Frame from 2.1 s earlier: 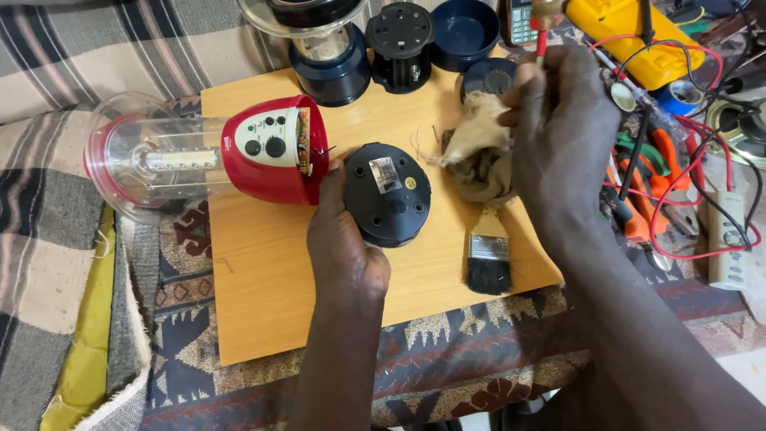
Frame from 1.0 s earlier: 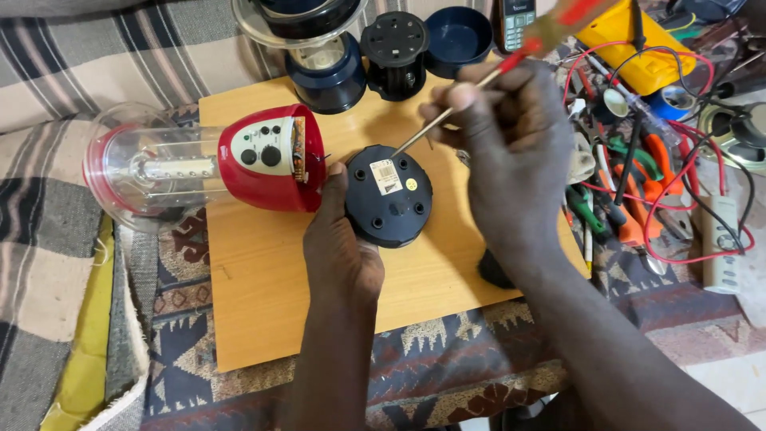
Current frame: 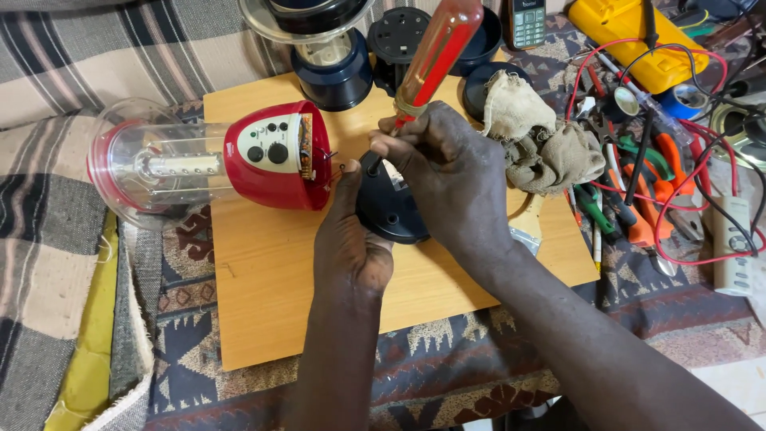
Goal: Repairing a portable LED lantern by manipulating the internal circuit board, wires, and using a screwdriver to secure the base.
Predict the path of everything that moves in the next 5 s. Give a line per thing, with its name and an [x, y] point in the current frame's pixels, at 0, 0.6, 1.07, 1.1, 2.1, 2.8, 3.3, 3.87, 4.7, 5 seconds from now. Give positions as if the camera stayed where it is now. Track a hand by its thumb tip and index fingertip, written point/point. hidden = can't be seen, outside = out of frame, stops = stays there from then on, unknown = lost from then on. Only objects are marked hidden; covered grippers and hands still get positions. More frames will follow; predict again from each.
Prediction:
red-handled screwdriver: [413, 103] [435, 110] [425, 103] [424, 103] [368, 98] [374, 99] [378, 102] [391, 99] [450, 82] [415, 124]
round black lantern base with sticker: [393, 195] [398, 196] [410, 202] [410, 202] [409, 202] [412, 200] [412, 200] [412, 198] [415, 192] [411, 192]
left hand: [354, 163]/[361, 165] [363, 162]/[367, 167] [375, 175]/[389, 213] [376, 176]/[390, 212] [376, 177]/[382, 186] [376, 179]/[383, 184] [378, 179]/[385, 184] [377, 180]/[389, 186] [381, 182]/[380, 184] [381, 182]/[380, 184]
right hand: [382, 144]/[408, 158] [376, 140]/[387, 132] [382, 134]/[396, 139] [382, 134]/[399, 144] [358, 152]/[374, 141] [363, 148]/[372, 143] [365, 153]/[371, 138] [368, 146]/[391, 151] [408, 144]/[438, 148] [396, 182]/[421, 186]

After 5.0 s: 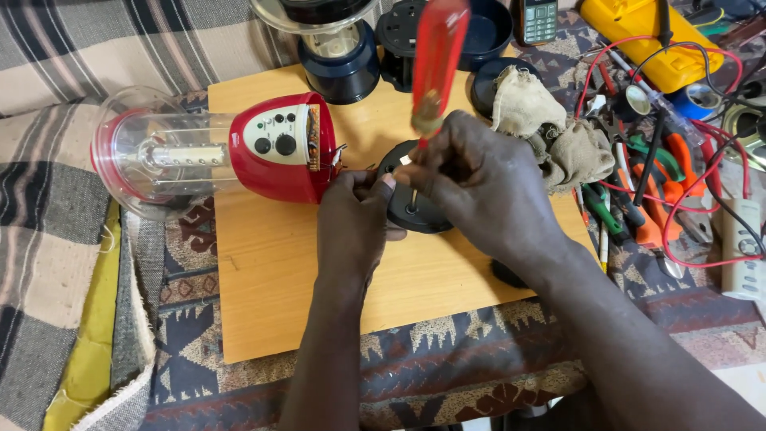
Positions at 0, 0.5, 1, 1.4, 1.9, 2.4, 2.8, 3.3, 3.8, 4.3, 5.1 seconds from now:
red-handled screwdriver: [427, 117] [413, 139] [416, 132] [422, 129] [414, 139] [427, 138] [417, 136] [426, 129] [489, 64] [408, 88] [401, 79]
left hand: [390, 176]/[388, 179] [390, 176]/[387, 180] [390, 175]/[387, 179] [404, 182]/[389, 179] [395, 182]/[389, 178] [397, 179]/[384, 183] [402, 169]/[385, 180] [396, 177]/[382, 177] [396, 178]/[384, 179] [389, 177]/[395, 180] [388, 180]/[395, 186]
right hand: [406, 176]/[432, 180] [402, 189]/[419, 177] [389, 194]/[390, 169] [415, 192]/[396, 167] [404, 192]/[389, 163] [406, 187]/[392, 148] [398, 187]/[397, 170] [406, 187]/[398, 175] [432, 117]/[437, 113] [380, 134]/[390, 125] [399, 137]/[374, 113]

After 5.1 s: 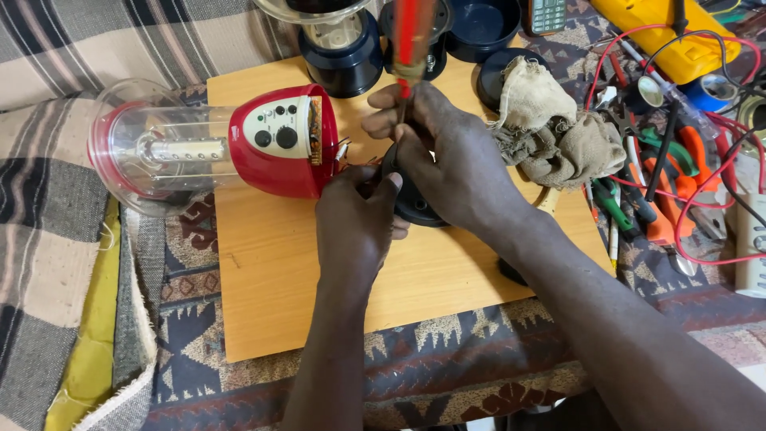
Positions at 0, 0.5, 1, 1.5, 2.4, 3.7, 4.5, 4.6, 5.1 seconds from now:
red-handled screwdriver: [407, 72] [395, 72] [394, 68] [420, 67] [431, 68] [477, 105] stops
round black lantern base with sticker: [424, 182] [424, 182] [424, 182] [420, 176] [422, 174] [422, 162] [400, 133] [399, 127] [382, 129]
left hand: [393, 176]/[400, 182] [395, 172]/[390, 173] [394, 172]/[392, 177] [403, 179]/[392, 165] [400, 176]/[393, 162] [390, 161]/[377, 156] [388, 153]/[364, 142] [385, 149]/[359, 138] [379, 151]/[338, 140]
right hand: [405, 133]/[379, 107] [397, 132]/[375, 104] [396, 131]/[374, 102] [396, 130]/[385, 109] [408, 115]/[388, 99] [494, 135]/[498, 129] [438, 138]/[444, 120] [437, 135]/[444, 115] [490, 106]/[489, 92]

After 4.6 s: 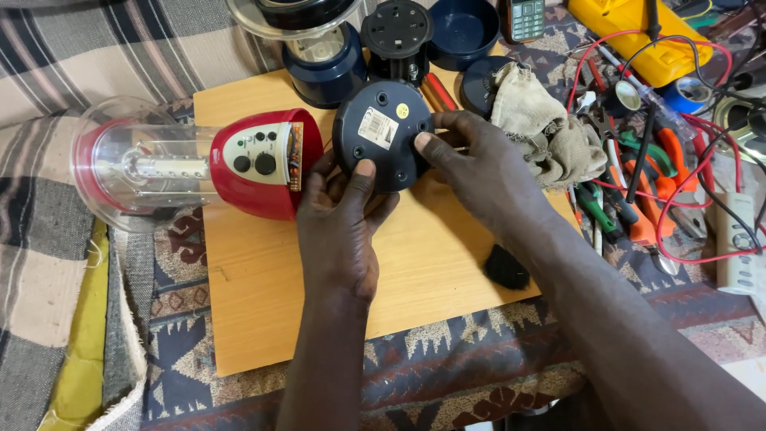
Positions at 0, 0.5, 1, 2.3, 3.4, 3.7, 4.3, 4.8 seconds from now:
red-handled screwdriver: [452, 110] [452, 110] [461, 117] [494, 64] [485, 84] [490, 81] [530, 48] [532, 38]
round black lantern base with sticker: [383, 135] [366, 139] [376, 152] [359, 149] [358, 151] [359, 151] [365, 150] [368, 148]
left hand: [368, 158]/[343, 148] [363, 160]/[323, 150] [378, 171]/[339, 163] [368, 172]/[330, 152] [373, 163]/[362, 151] [370, 162]/[358, 150] [374, 156]/[346, 147] [379, 156]/[346, 145]
right hand: [420, 142]/[427, 122] [472, 112]/[471, 99] [472, 138]/[477, 117] [452, 88]/[480, 60] [432, 103]/[466, 65] [451, 107]/[467, 55] [487, 66]/[515, 31] [514, 57]/[521, 36]

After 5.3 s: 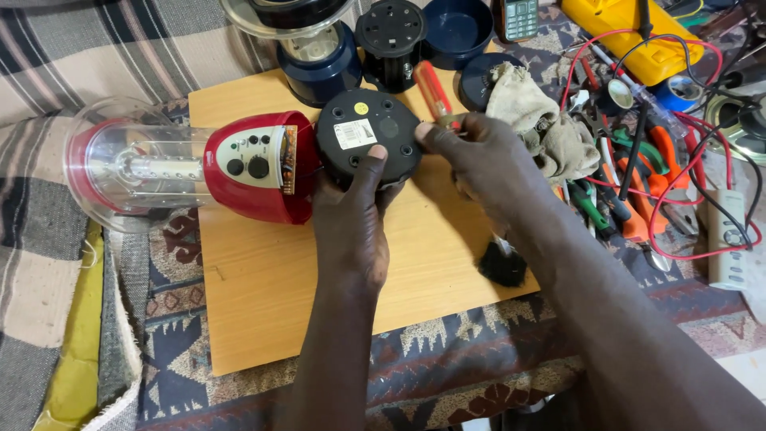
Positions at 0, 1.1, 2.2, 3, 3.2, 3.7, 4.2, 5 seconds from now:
red-handled screwdriver: [445, 120] [562, 58] [525, 69] [505, 64] [507, 59] [513, 58] [513, 68] [468, 128]
round black lantern base with sticker: [367, 138] [351, 133] [351, 134] [351, 135] [350, 136] [349, 135] [346, 135] [384, 122]
left hand: [378, 148]/[341, 127] [391, 155]/[368, 136] [393, 149]/[374, 133] [390, 152]/[374, 137] [392, 152]/[386, 142] [389, 152]/[376, 141] [388, 153]/[376, 144] [368, 172]/[367, 152]
right hand: [424, 130]/[424, 148] [526, 59]/[526, 60] [463, 83]/[505, 70] [443, 88]/[491, 32] [451, 93]/[485, 35] [465, 91]/[485, 33] [453, 93]/[475, 47] [446, 126]/[441, 122]

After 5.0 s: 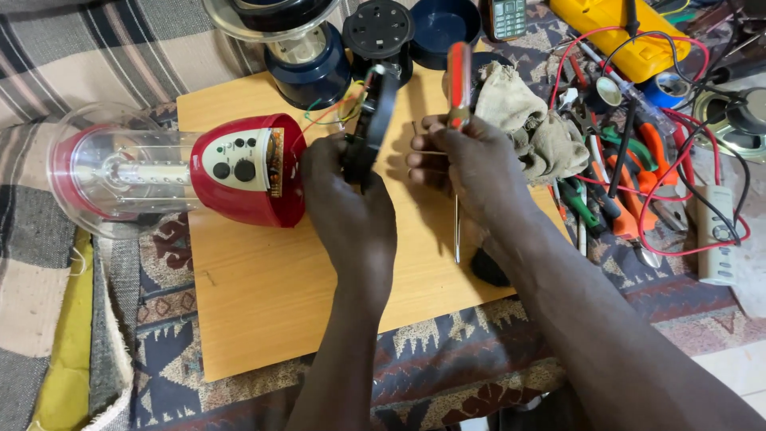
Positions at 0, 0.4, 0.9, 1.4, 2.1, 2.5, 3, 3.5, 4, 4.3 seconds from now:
red-handled screwdriver: [457, 129] [455, 131] [493, 77] [403, 119] [427, 117] [481, 68] [518, 56] [471, 72] [456, 81] [436, 61]
round black lantern base with sticker: [372, 125] [380, 139] [326, 113] [315, 116] [323, 113] [347, 124] [361, 122] stops
left hand: [357, 175]/[356, 154] [349, 176]/[356, 169] [340, 150]/[304, 134] [322, 148]/[293, 139] [330, 142]/[302, 132] [348, 142]/[319, 136] [357, 156]/[334, 142] [362, 156]/[340, 144] stops
right hand: [435, 128]/[430, 124] [431, 136]/[427, 132] [489, 85]/[476, 69] [389, 143]/[379, 141] [413, 146]/[404, 139] [467, 92]/[451, 105] [440, 85]/[445, 70] [405, 102]/[412, 93] [388, 108]/[402, 104] [392, 111]/[417, 71]

